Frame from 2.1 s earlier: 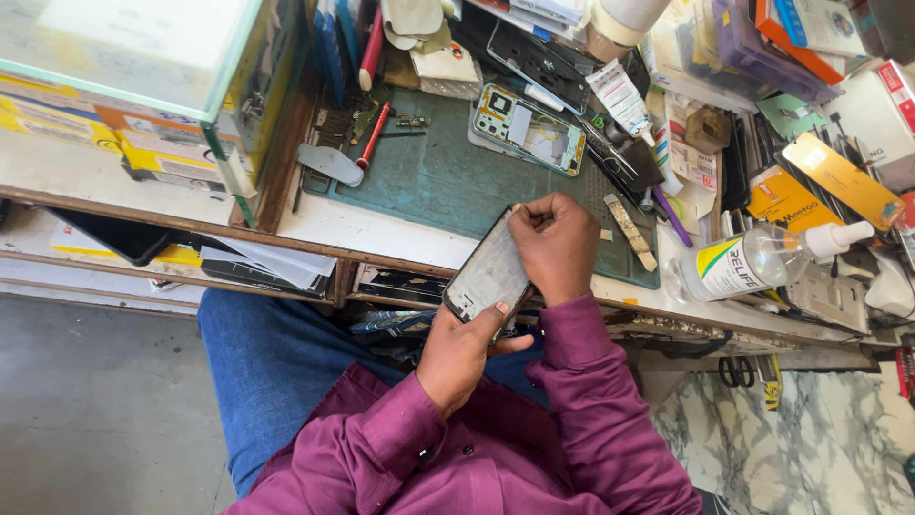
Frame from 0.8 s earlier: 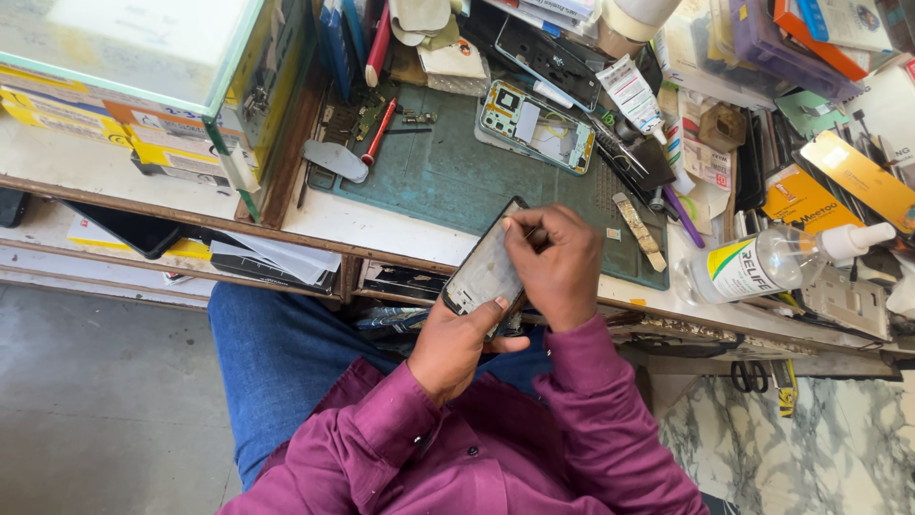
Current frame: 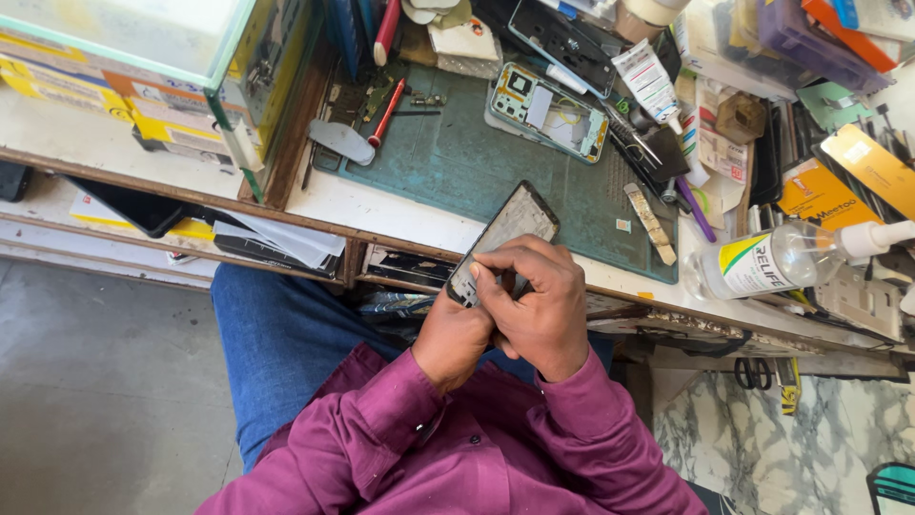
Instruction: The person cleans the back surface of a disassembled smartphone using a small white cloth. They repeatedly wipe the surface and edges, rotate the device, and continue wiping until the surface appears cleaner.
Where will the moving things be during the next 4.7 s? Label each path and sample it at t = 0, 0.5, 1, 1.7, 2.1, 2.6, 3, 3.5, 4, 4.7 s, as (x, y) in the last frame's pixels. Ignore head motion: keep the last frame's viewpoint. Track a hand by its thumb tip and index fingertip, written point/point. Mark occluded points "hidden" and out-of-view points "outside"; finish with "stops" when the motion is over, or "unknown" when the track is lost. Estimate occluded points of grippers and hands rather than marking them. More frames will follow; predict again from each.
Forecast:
smartphone display frame with grey plate and black rim: (503, 245) (498, 244) (494, 238) (504, 244) (503, 245) (501, 254) (484, 250) (477, 255) (492, 243) (531, 215)
small black-handled cleaning brush: hidden hidden hidden hidden hidden hidden hidden (653, 133) (817, 83) (636, 289)
left hand: (508, 300)/(518, 284) (507, 301)/(513, 280) (511, 310)/(513, 280) (510, 303)/(518, 275) (498, 314)/(512, 276) (507, 307)/(510, 253) (379, 246)/(488, 233) (394, 246)/(488, 239) (466, 251)/(494, 236) (518, 199)/(514, 184)
right hand: (476, 271)/(482, 261) (463, 290)/(465, 282) (463, 305)/(459, 295) (469, 290)/(471, 275) (471, 298)/(470, 283) (594, 216)/(585, 205) (645, 154)/(647, 143) (651, 128)/(660, 127) (823, 60)/(850, 59) (624, 297)/(643, 284)

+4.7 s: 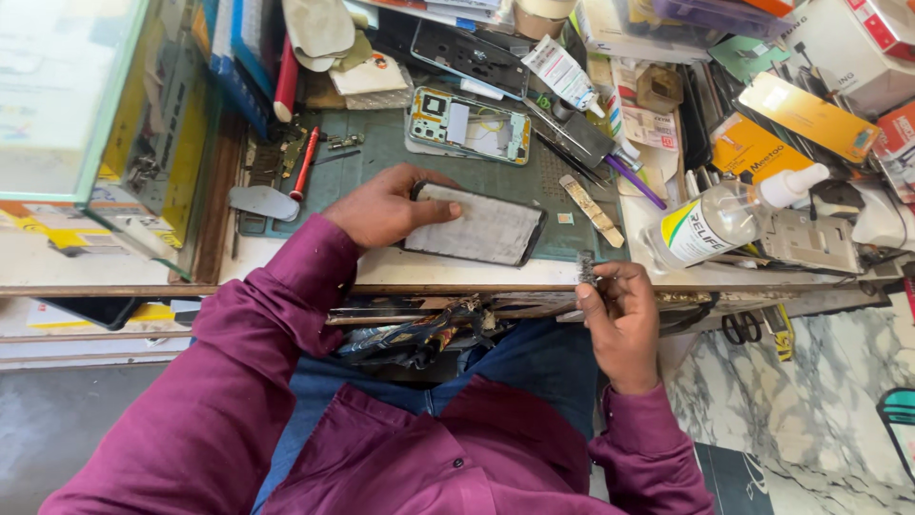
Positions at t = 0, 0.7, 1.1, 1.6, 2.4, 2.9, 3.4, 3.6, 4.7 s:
small black-handled cleaning brush: (590, 278) (568, 291) (574, 298) (546, 256) (466, 250) (492, 253) (519, 254) (480, 252) (461, 250)
left hand: (453, 215)/(453, 198) (462, 216)/(468, 195) (459, 224)/(470, 203) (468, 222)/(482, 187) (462, 226)/(481, 198) stops
right hand: (580, 288)/(597, 271) (559, 306)/(573, 286) (567, 300)/(582, 277) (558, 273)/(540, 255) (512, 273)/(480, 259) (517, 269)/(476, 251) (535, 274)/(495, 247) (514, 269)/(477, 251) (500, 266)/(471, 255)

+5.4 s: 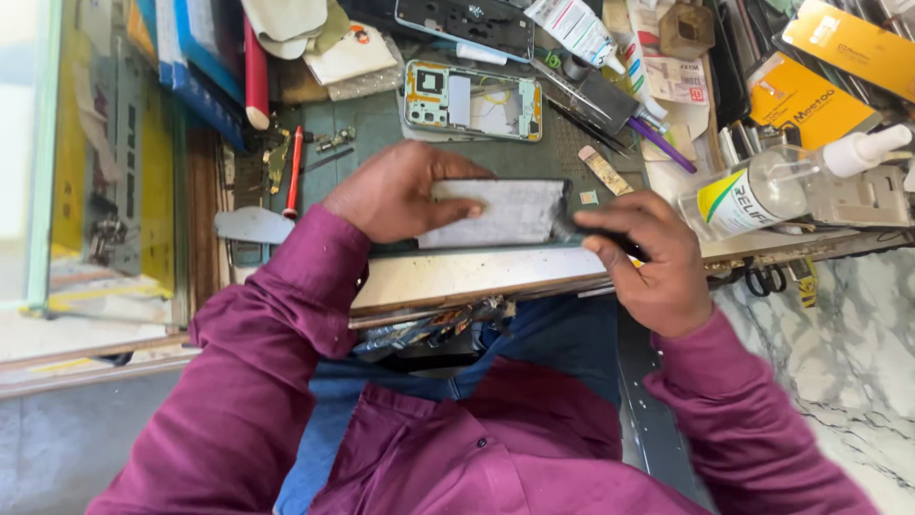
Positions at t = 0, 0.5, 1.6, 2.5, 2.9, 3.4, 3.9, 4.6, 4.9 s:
smartphone display frame with grey plate and black rim: (493, 212) (528, 185) (516, 178) (513, 174) (524, 172) (517, 174) (510, 166) (495, 154) (479, 101)
small black-handled cleaning brush: (600, 233) (640, 261) (579, 245) (509, 258) (497, 259) (530, 260) (589, 239) (601, 330) (461, 363)
left hand: (473, 214)/(485, 183) (502, 191)/(507, 153) (512, 206)/(487, 193) (510, 210)/(500, 195) (512, 210)/(496, 193) (510, 210)/(495, 192) (511, 202)/(494, 199) (500, 182)/(493, 182) (492, 136)/(487, 138)
right hand: (600, 257)/(594, 234) (572, 266)/(583, 230) (567, 265)/(591, 209) (550, 271)/(521, 258) (534, 269)/(513, 257) (535, 263)/(512, 259) (588, 249)/(589, 237) (606, 313)/(590, 271) (488, 345)/(459, 276)

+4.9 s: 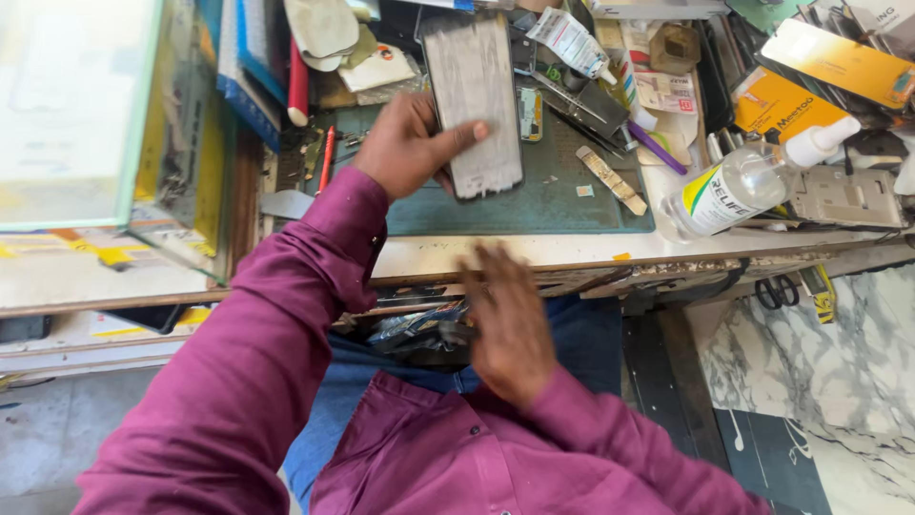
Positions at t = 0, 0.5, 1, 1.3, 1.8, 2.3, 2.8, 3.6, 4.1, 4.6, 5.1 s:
smartphone display frame with grey plate and black rim: (473, 104) (438, 102) (429, 101) (444, 128) (493, 170) (514, 179) (512, 165) stops
small black-handled cleaning brush: (460, 333) (410, 349) (388, 369) (501, 266) (586, 251) (544, 245) (546, 233) (510, 237) (526, 236) stops
left hand: (484, 131)/(482, 137) (450, 127)/(451, 120) (443, 131)/(443, 122) (456, 150)/(456, 156) (496, 189)/(490, 190) (516, 198)/(506, 196) (514, 181)/(512, 175) (514, 191)/(509, 181) (515, 189)/(514, 177) (512, 188)/(504, 177) (508, 188)/(505, 179)
right hand: (486, 319)/(459, 254) (434, 324)/(378, 287) (428, 338)/(364, 330) (527, 266)/(482, 224) (563, 265)/(598, 223) (569, 255)/(548, 242) (555, 248)/(547, 233) (548, 249)/(518, 235) (549, 242)/(522, 236) (551, 244)/(542, 242) (545, 244)/(520, 239)

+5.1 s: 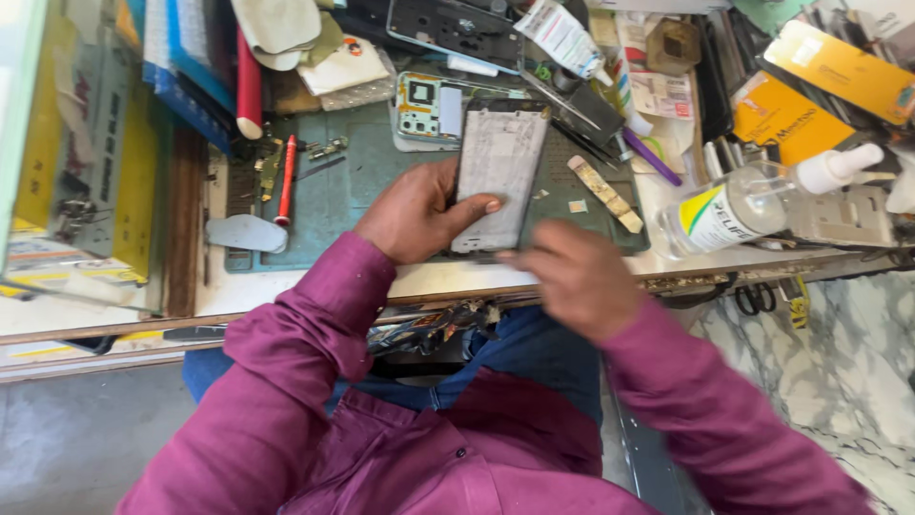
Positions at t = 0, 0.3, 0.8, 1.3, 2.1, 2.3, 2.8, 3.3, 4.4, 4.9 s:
smartphone display frame with grey plate and black rim: (497, 176) (502, 178) (506, 182) (497, 181) (520, 173) (537, 185) (524, 215) (505, 253) (481, 226) (486, 226)
small black-handled cleaning brush: (506, 257) (504, 258) (527, 258) (495, 260) (601, 268) (599, 260) (616, 263) (583, 254) (586, 262) (562, 262)
left hand: (494, 205)/(491, 192) (498, 207)/(493, 194) (498, 210)/(491, 194) (497, 209)/(491, 195) (517, 200)/(506, 190) (530, 213)/(534, 202) (511, 262)/(515, 231) (490, 289)/(490, 239) (482, 228)/(485, 200) (483, 230)/(486, 202)
right hand: (533, 269)/(506, 263) (537, 268)/(516, 265) (534, 264)/(516, 259) (534, 271)/(511, 265) (553, 283)/(580, 225) (551, 257)/(560, 234) (567, 259)/(583, 228) (583, 258)/(554, 223) (591, 275)/(581, 254) (595, 279)/(571, 265)

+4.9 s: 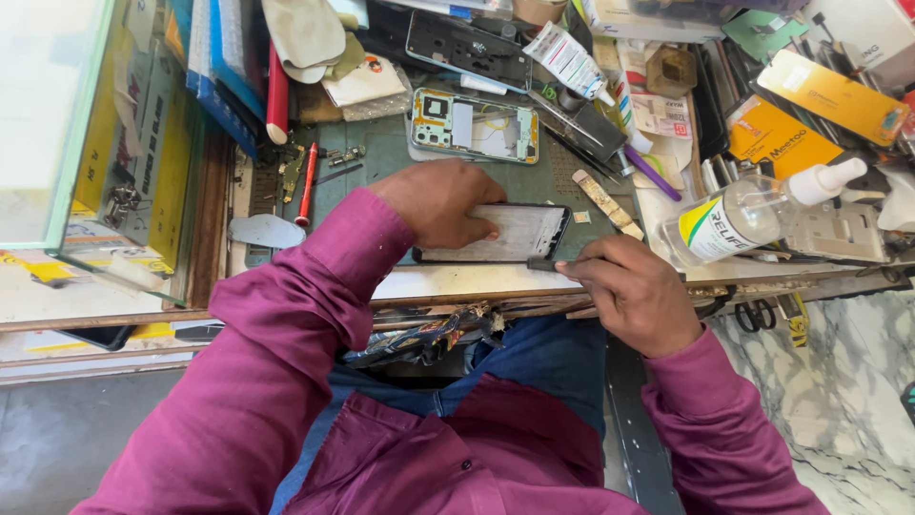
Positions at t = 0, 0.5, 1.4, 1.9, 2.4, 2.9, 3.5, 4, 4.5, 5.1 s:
smartphone display frame with grey plate and black rim: (493, 233) (490, 232) (496, 235) (492, 235) (484, 233) (489, 233) (485, 233) (479, 231) (479, 224) (482, 317)
small black-handled cleaning brush: (565, 267) (571, 266) (503, 262) (481, 265) (557, 262) (570, 264) (507, 263) (520, 263) (618, 267) (456, 232)
left hand: (491, 237)/(493, 211) (489, 235)/(495, 210) (497, 236)/(495, 213) (481, 230)/(493, 209) (483, 236)/(487, 212) (486, 236)/(486, 213) (481, 235)/(487, 210) (477, 232)/(480, 212) (474, 225)/(466, 210) (435, 288)/(478, 296)
right hand: (596, 284)/(573, 271) (582, 268)/(547, 257) (528, 274)/(500, 266) (503, 284)/(486, 274) (560, 275)/(532, 264) (560, 269)/(542, 267) (501, 278)/(490, 271) (527, 283)/(498, 268) (606, 274)/(604, 249) (566, 236)/(543, 219)

